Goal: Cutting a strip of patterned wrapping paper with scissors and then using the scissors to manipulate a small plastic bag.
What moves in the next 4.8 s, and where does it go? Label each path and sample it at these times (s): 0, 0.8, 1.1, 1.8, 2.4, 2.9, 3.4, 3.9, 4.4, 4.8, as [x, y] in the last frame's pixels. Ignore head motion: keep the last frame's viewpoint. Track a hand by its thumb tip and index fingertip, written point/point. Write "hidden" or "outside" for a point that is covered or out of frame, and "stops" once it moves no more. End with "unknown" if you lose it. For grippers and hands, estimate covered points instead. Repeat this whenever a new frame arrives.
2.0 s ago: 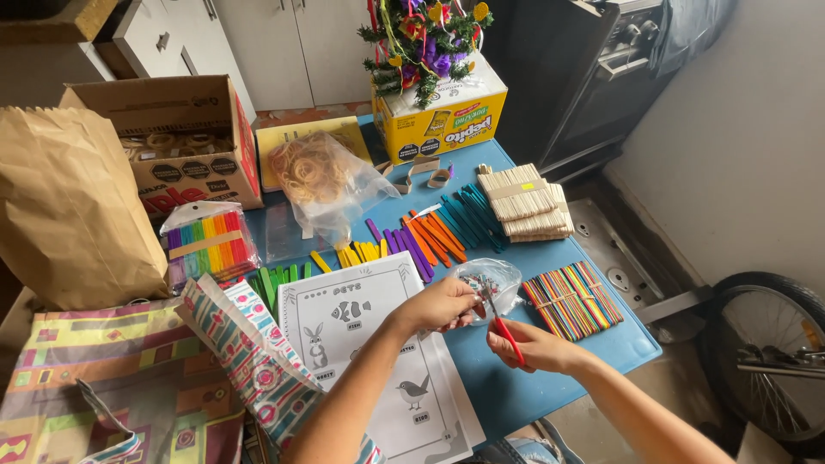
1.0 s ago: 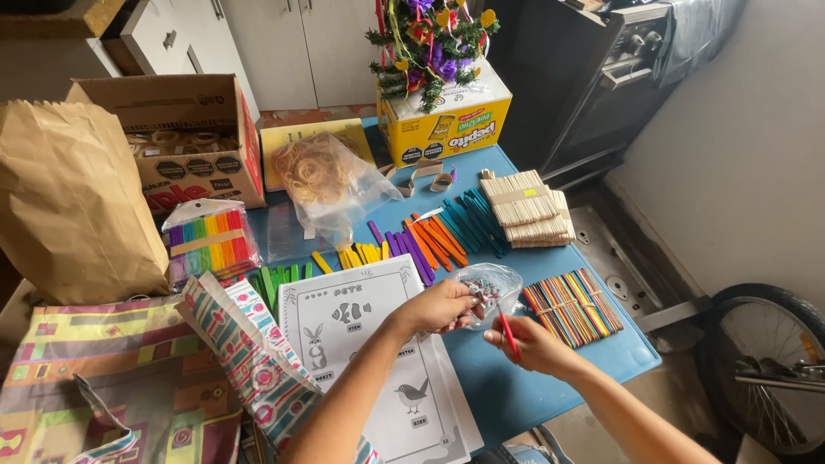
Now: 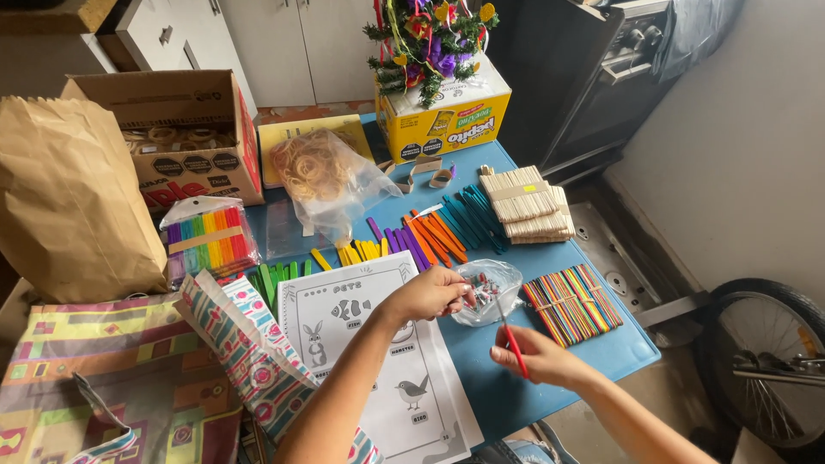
red-handled scissors: [507, 330] [501, 329] [499, 326] [498, 326] [498, 331] [508, 318] [529, 287] [532, 306] [502, 323] [502, 320]
patterned wrapping paper strip: [470, 295] [473, 297] [477, 298] [476, 296] [481, 301] [481, 295] [493, 292] [468, 285] [478, 293] [474, 289]
left hand: [469, 285]/[472, 307] [470, 289]/[477, 309] [478, 298]/[481, 318] [478, 295]/[483, 315] [484, 301]/[486, 320] [477, 297]/[485, 306] [485, 297]/[493, 305] [469, 281]/[474, 289] [473, 296]/[478, 302] [469, 291]/[473, 297]
right hand: [490, 354]/[499, 360] [489, 347]/[498, 359] [481, 339]/[505, 353] [478, 339]/[505, 354] [479, 349]/[501, 357] [479, 328]/[495, 341] [497, 287]/[493, 286] [501, 310]/[504, 316] [479, 341]/[498, 354] [482, 338]/[503, 350]

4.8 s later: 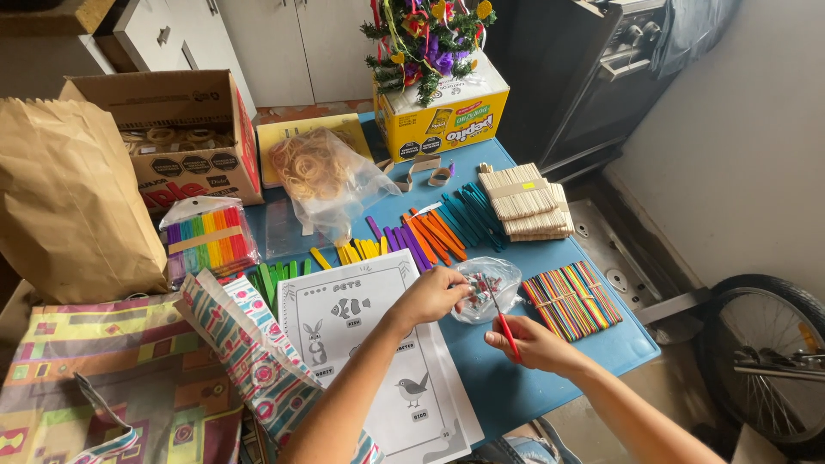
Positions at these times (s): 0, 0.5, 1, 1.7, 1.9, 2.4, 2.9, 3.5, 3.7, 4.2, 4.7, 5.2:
red-handled scissors: [501, 318] [498, 318] [497, 324] [501, 317] [521, 291] [521, 286] [534, 279] stops
patterned wrapping paper strip: [473, 287] [476, 288] [478, 288] [478, 289] [486, 290] [484, 292] [496, 286] [497, 286] [500, 286] [498, 285] stops
left hand: [468, 290]/[472, 296] [470, 291]/[475, 292] [473, 290]/[477, 294] [475, 291]/[480, 292] [474, 288]/[482, 283] [487, 298]/[494, 271] [485, 285]/[491, 278] [491, 282]/[487, 288] [493, 289]/[484, 286] [487, 290]/[479, 287] [491, 288]/[487, 275] [473, 278]/[485, 271]
right hand: [481, 336]/[503, 348] [478, 336]/[500, 348] [474, 343]/[494, 355] [476, 336]/[498, 347] [491, 300]/[490, 310] [491, 295]/[487, 296] [505, 286]/[501, 280] stops

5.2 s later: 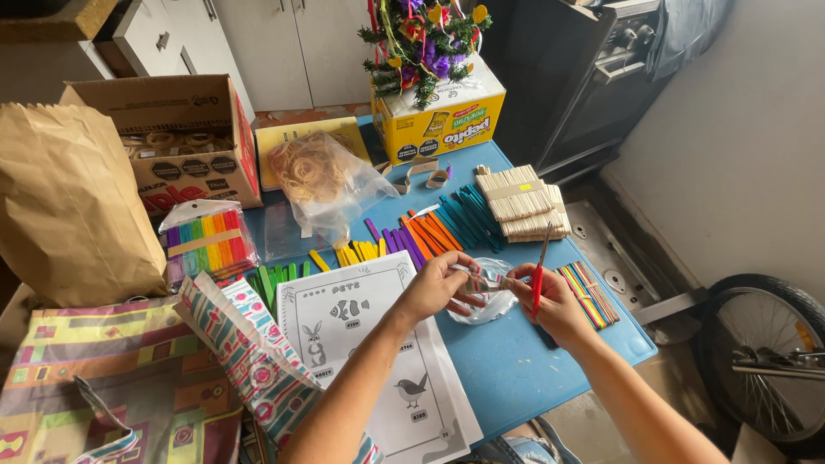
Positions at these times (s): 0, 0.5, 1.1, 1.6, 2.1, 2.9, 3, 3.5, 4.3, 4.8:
red-handled scissors: [538, 276] [535, 277] [535, 278] [539, 276] [526, 281] [527, 280] [526, 280] [525, 280] [497, 317] [496, 323]
patterned wrapping paper strip: [492, 281] [494, 284] [495, 284] [490, 283] [481, 294] [484, 284] [484, 282] [484, 281] [471, 290] [473, 294]
left hand: [471, 278]/[483, 271] [487, 272]/[480, 275] [490, 285]/[479, 287] [483, 302]/[466, 297] [487, 286]/[494, 299] [485, 296]/[489, 293] [485, 289]/[487, 286] [476, 285]/[476, 279] [474, 294]/[472, 290] [471, 290]/[470, 287]
right hand: [509, 284]/[505, 278] [506, 286]/[502, 278] [507, 284]/[503, 276] [510, 285]/[505, 276] [499, 285]/[493, 275] [500, 283]/[496, 272] [499, 282]/[495, 272] [498, 279]/[493, 272] [476, 332]/[495, 347] [473, 339]/[493, 352]

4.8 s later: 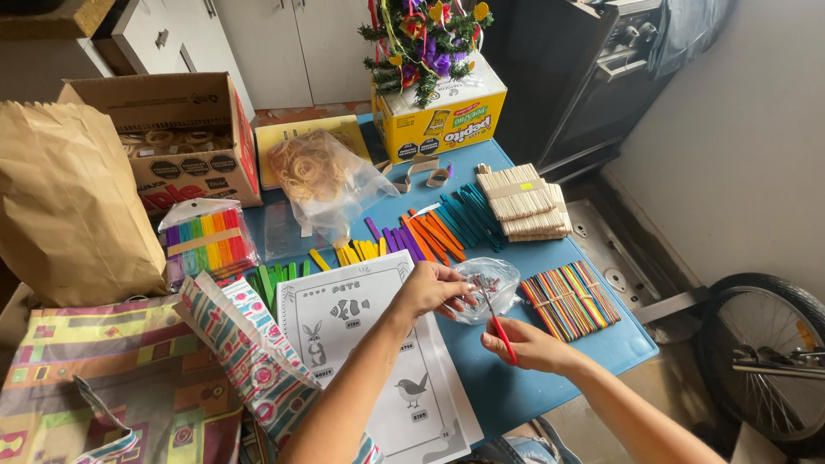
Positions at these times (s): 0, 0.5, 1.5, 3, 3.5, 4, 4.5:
red-handled scissors: [496, 321] [501, 318] [501, 325] [519, 291] [526, 286] [533, 296] [527, 295]
left hand: [472, 289]/[470, 286] [473, 292]/[473, 287] [484, 290]/[466, 281] [484, 294]/[463, 285] [490, 301]/[469, 285] [487, 288]/[470, 283] [488, 290]/[480, 287]
right hand: [473, 337]/[494, 350] [478, 333]/[499, 348] [478, 345]/[494, 357] [489, 305]/[485, 300] [488, 299]/[490, 274] [495, 306]/[496, 279] [488, 305]/[494, 279]

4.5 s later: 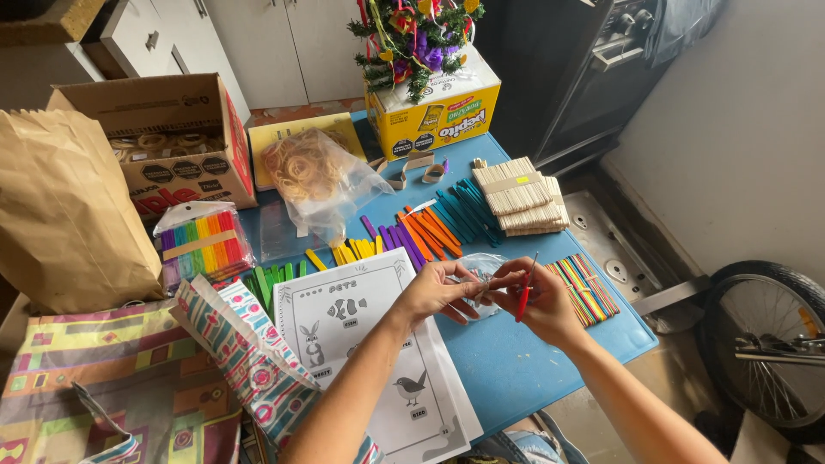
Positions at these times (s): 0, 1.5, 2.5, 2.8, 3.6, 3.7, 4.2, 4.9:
red-handled scissors: [526, 291] [502, 311] stops
patterned wrapping paper strip: [483, 291] [478, 281] [477, 283] [476, 283] [476, 289] [477, 288] [474, 282] [472, 279]
right hand: [487, 302]/[492, 276] [479, 326]/[499, 343] [479, 330]/[498, 346] [480, 328]/[505, 344] [478, 338]/[498, 349] [476, 336]/[498, 348] [477, 328]/[502, 341] [479, 328]/[503, 341]

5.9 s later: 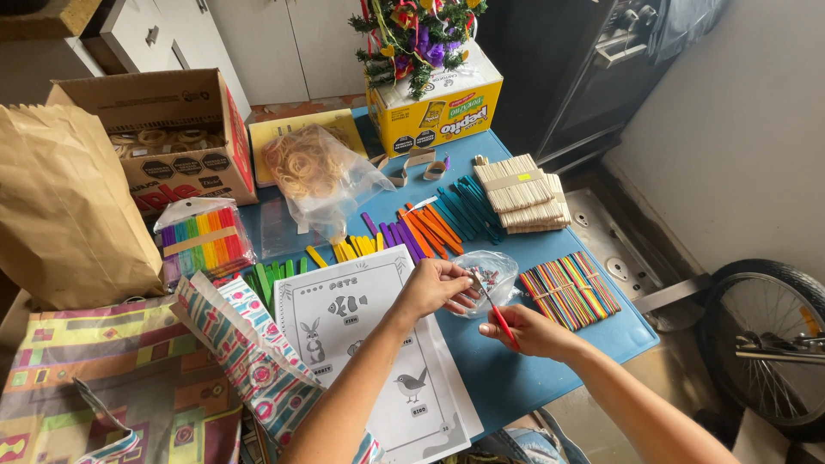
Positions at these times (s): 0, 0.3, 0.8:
red-handled scissors: [496, 311] [505, 300] [529, 263]
right hand: [474, 329]/[498, 340] [485, 317]/[505, 333] [503, 273]/[528, 266]

